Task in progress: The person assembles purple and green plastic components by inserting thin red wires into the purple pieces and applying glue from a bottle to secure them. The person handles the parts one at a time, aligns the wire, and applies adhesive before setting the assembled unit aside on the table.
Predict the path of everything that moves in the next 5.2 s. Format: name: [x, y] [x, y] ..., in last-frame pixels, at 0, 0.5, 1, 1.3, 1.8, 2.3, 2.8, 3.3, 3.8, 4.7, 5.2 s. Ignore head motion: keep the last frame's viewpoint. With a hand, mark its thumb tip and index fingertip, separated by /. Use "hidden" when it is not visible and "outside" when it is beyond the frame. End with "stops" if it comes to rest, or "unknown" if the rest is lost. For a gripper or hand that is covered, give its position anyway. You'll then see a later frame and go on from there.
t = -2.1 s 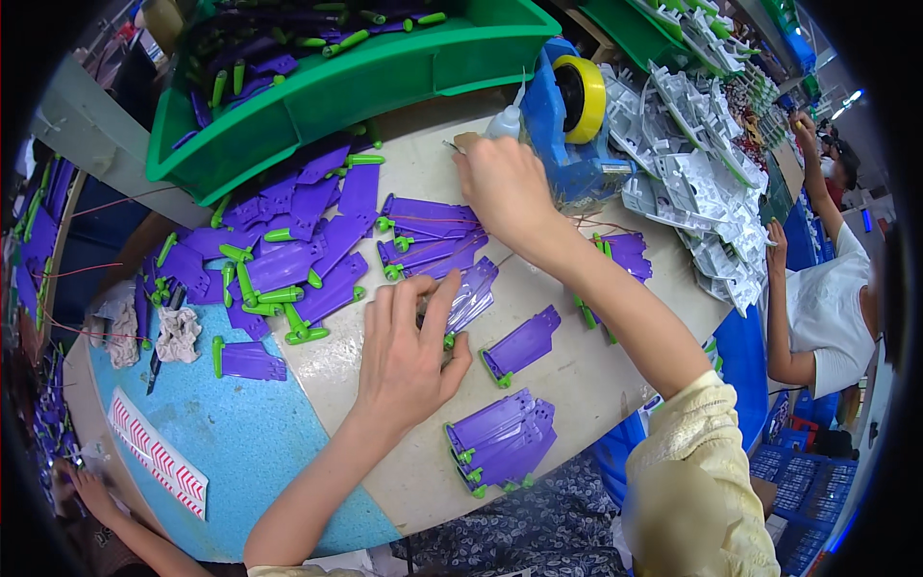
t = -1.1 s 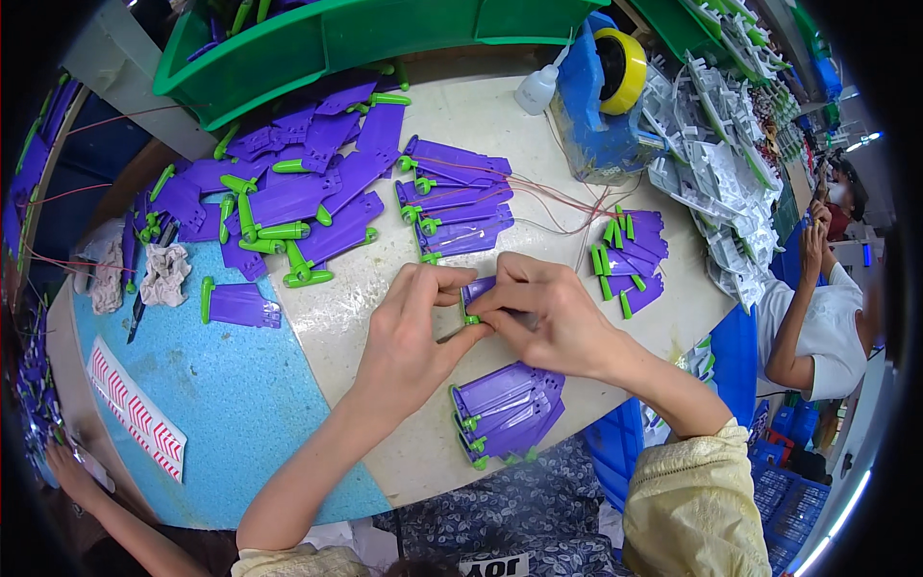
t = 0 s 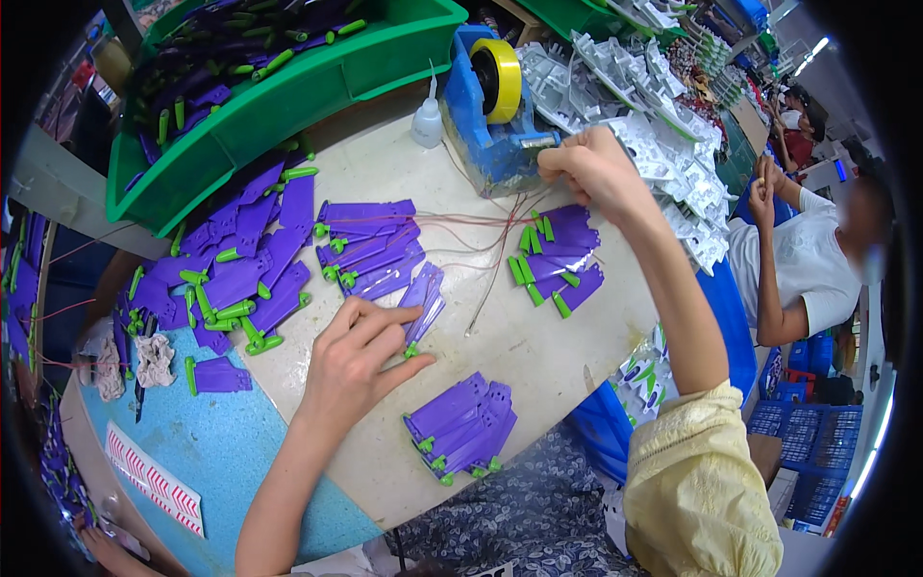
purple fin with green tip: [420, 304] [412, 308] [392, 332] [377, 294] stops
purple fin with green tip: [444, 407] [444, 407] [444, 407] [448, 407] [407, 349] [417, 338] [417, 333] [426, 333] [419, 321] stops
thin red wire: [473, 251] [458, 258] [454, 252] stops
thin red wire: [493, 271] [493, 271] [487, 280] [484, 285] [481, 262] [477, 271] [479, 264] [481, 258] [482, 251] [478, 248] [473, 265]
left hand: [421, 362]/[395, 344] [422, 357]/[407, 311] [423, 351]/[379, 296] [429, 432]/[429, 403] [419, 370]/[388, 311] [426, 371]/[394, 323] [426, 369]/[396, 325] [429, 371]/[406, 328] [432, 369]/[404, 358] [437, 371]/[418, 313] [430, 366]/[419, 330]
right hand: [536, 169]/[542, 183] [437, 333]/[420, 311] [409, 328]/[413, 322] [476, 318]/[476, 307] [413, 344]/[415, 337] [433, 366]/[418, 356] [440, 357]/[418, 350] [446, 363]/[428, 360] [444, 319]/[449, 312] [519, 186]/[533, 202] [447, 348]/[432, 333]

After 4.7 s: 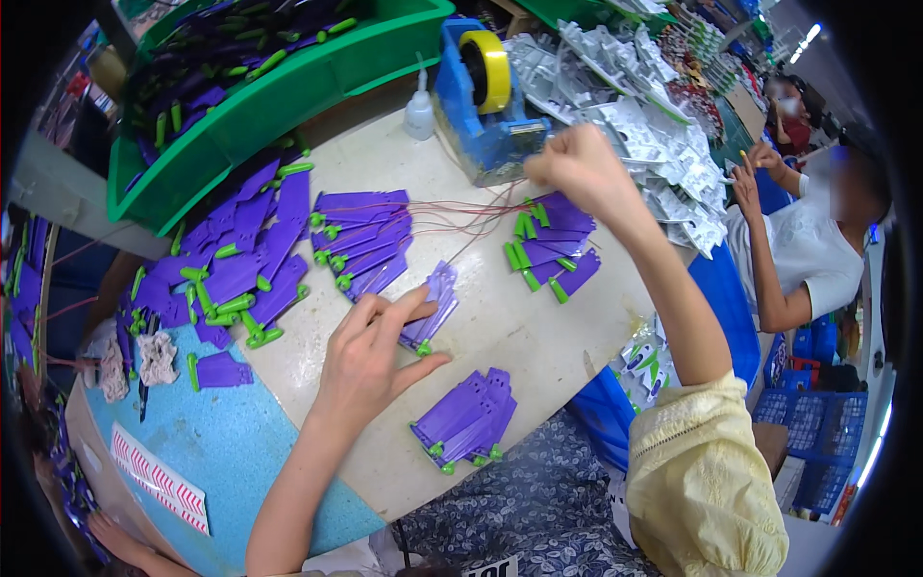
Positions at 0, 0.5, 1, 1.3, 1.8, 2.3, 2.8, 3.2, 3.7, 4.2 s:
small white glue bottle: [420, 114] [420, 114] [420, 114] [397, 121] [494, 263] [381, 174] [360, 177] stops
purple fin with green tip: [430, 306] [423, 305] [446, 337] [446, 337] [446, 337] [446, 337] [446, 337] [399, 321] [375, 325] [375, 325]
purple fin with green tip: [450, 407] [450, 407] [450, 407] [450, 407] [450, 407] [450, 407] [450, 407] [450, 407] [424, 356] [424, 347]
purple fin with green tip: [361, 206] [361, 206] [378, 205] [408, 276] [393, 267] [392, 263] [382, 251] [351, 224] stops
purple fin with green tip: [366, 221] [366, 221] [383, 220] [415, 290] [398, 283] [398, 283] [397, 268] [362, 241] stops
purple fin with green tip: [356, 237] [356, 237] [379, 235] [411, 309] [395, 312] [395, 312] [411, 290] [346, 273] stops
purple fin with green tip: [368, 247] [368, 247] [384, 248] [393, 275] [412, 324] [412, 324] [419, 315] [356, 286] stops
thin red wire: hidden hidden hidden hidden [418, 145] [418, 145] [397, 135] [509, 320] [411, 307] hidden
left hand: [439, 360]/[417, 301] [430, 355]/[419, 318] [392, 261]/[360, 204] [421, 317]/[387, 268] [375, 301]/[367, 253] [398, 316]/[371, 268] [432, 334]/[389, 269] [433, 388]/[411, 356] [432, 378]/[411, 330] [438, 372]/[404, 321]
right hand: [514, 174]/[529, 189] [447, 336]/[432, 321] [415, 157]/[429, 109] [394, 128]/[406, 109] [484, 273]/[479, 265] [379, 197]/[369, 148] [414, 140]/[411, 129] [538, 321]/[536, 304] [433, 348]/[432, 341] [439, 352]/[436, 345]

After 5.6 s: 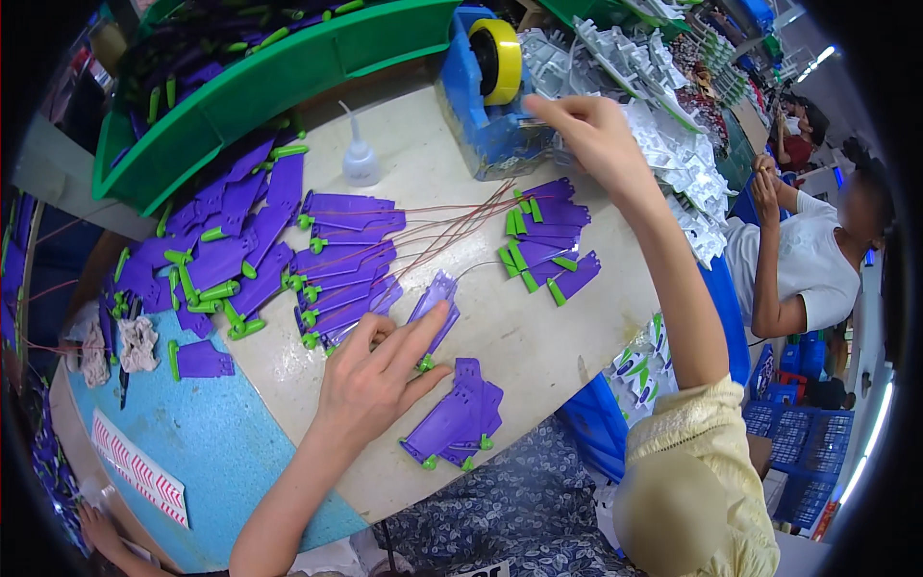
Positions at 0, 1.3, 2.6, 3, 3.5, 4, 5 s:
small white glue bottle: [359, 163] [359, 163] [490, 248] [476, 245] [500, 246] [476, 259] [486, 282]
purple fin with green tip: [431, 314] [421, 334] [464, 343] stops
purple fin with green tip: [350, 209] [350, 209] [370, 247] [369, 247] [363, 242] [344, 205] [344, 205]
purple fin with green tip: [358, 228] [358, 228] [358, 228] [358, 228] [358, 228] [379, 268] [339, 238]
purple fin with green tip: [340, 260] [340, 260] [340, 260] [340, 260] [340, 260] [340, 260] [363, 289]
left hand: [441, 368]/[441, 304] [437, 363]/[411, 311] [354, 284]/[336, 224] [356, 288]/[334, 220] [353, 282]/[335, 231] [365, 306]/[348, 296] [354, 334]/[339, 318]
right hand: [540, 102]/[547, 117] [443, 305]/[440, 295] [466, 255]/[476, 249] [460, 250]/[470, 241] [487, 252]/[491, 249] [459, 266]/[467, 262] [461, 296]/[470, 285]

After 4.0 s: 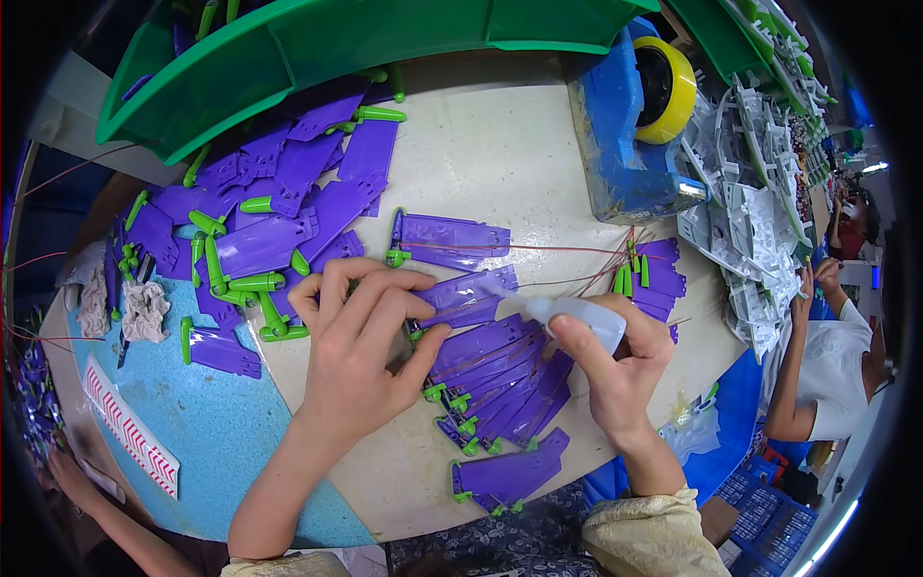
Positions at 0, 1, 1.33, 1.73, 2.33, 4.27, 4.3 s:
small white glue bottle: [583, 322] [593, 359] [630, 361] [579, 345] [597, 383] [590, 431] [594, 428]
purple fin with green tip: [498, 375] [498, 375] [498, 375] [498, 375] [450, 357] [418, 303] [418, 303]
purple fin with green tip: [516, 408] [516, 408] [516, 408] [516, 408] [516, 408] [469, 400] [469, 400]
purple fin with green tip: [466, 299] [426, 251] stops
purple fin with green tip: [477, 348] [450, 327] [437, 314] [416, 276] stops
purple fin with green tip: [489, 362] [489, 362] [490, 356] [452, 333] [419, 304] stops
left hand: [432, 331]/[419, 321] [411, 359]/[402, 344] [442, 400]/[428, 388] [419, 365]/[404, 359] [419, 383]/[404, 376] [451, 418]/[434, 409] [455, 421]/[438, 408]
right hand: [557, 320]/[564, 313] [554, 358]/[564, 346] [617, 355]/[611, 345] [553, 343]/[564, 333] [573, 381]/[576, 370] [570, 417]/[580, 407] [575, 416]/[582, 407]

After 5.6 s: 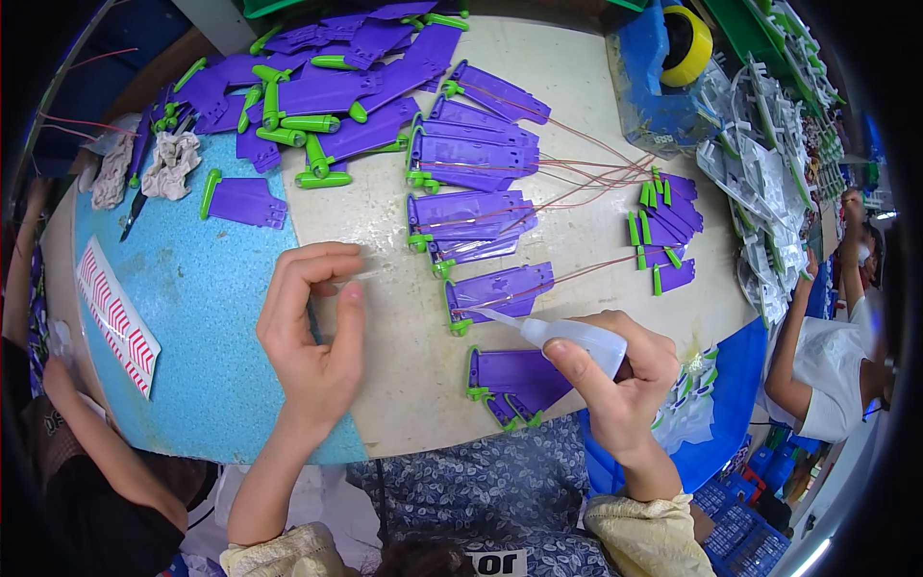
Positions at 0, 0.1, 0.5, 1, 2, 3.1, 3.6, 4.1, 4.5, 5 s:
small white glue bottle: [580, 346] [575, 341] [563, 302] [543, 262] [583, 186] [528, 151] [550, 123] [560, 88] [581, 72] [574, 64]
left hand: [349, 284]/[353, 269] [351, 285]/[355, 269] [361, 289]/[364, 274] [365, 288]/[369, 273] [403, 248]/[446, 207] [381, 243]/[413, 221] [384, 244]/[415, 222] [383, 255]/[416, 220] [379, 239]/[406, 218] [371, 280]/[384, 259]
right hand: [546, 346]/[562, 333] [541, 342]/[557, 327] [529, 310]/[548, 288] [516, 277]/[535, 255] [575, 214]/[582, 199] [512, 189]/[535, 168] [530, 149]/[546, 138] [540, 97]/[554, 107] [577, 70]/[577, 64] [557, 63]/[565, 51]

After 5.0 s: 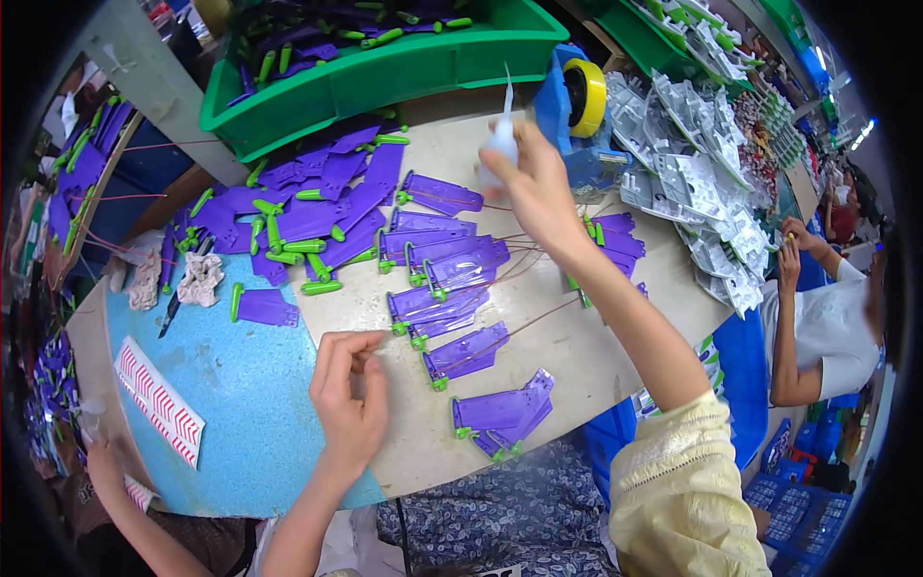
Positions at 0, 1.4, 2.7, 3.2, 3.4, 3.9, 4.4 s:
small white glue bottle: [500, 151] [495, 186] [478, 126] stops
purple fin with green tip: [466, 353] [466, 353] [466, 353] [466, 364] [470, 370] [493, 392] [464, 421]
stack of purple fins: [502, 414] [502, 414] [458, 433] [337, 410] stops
purple fin cover with green tip: hidden hidden [651, 242] [469, 354] [471, 363] [495, 386] [465, 414]
thin red wire: [542, 314] [542, 314] [542, 314] [560, 314] [562, 323] [568, 348] [540, 388]
left hand: [372, 357]/[379, 341] [384, 364]/[388, 350] [448, 459]/[466, 428] [427, 428]/[435, 383] [442, 420]/[449, 375] [469, 406]/[459, 390] [474, 414]/[475, 405]
right hand: [487, 155]/[494, 140] [483, 194]/[492, 195] [653, 285]/[651, 263] [499, 364]/[476, 350] [485, 380]/[469, 340] [491, 397]/[501, 372] [567, 389]/[568, 376]

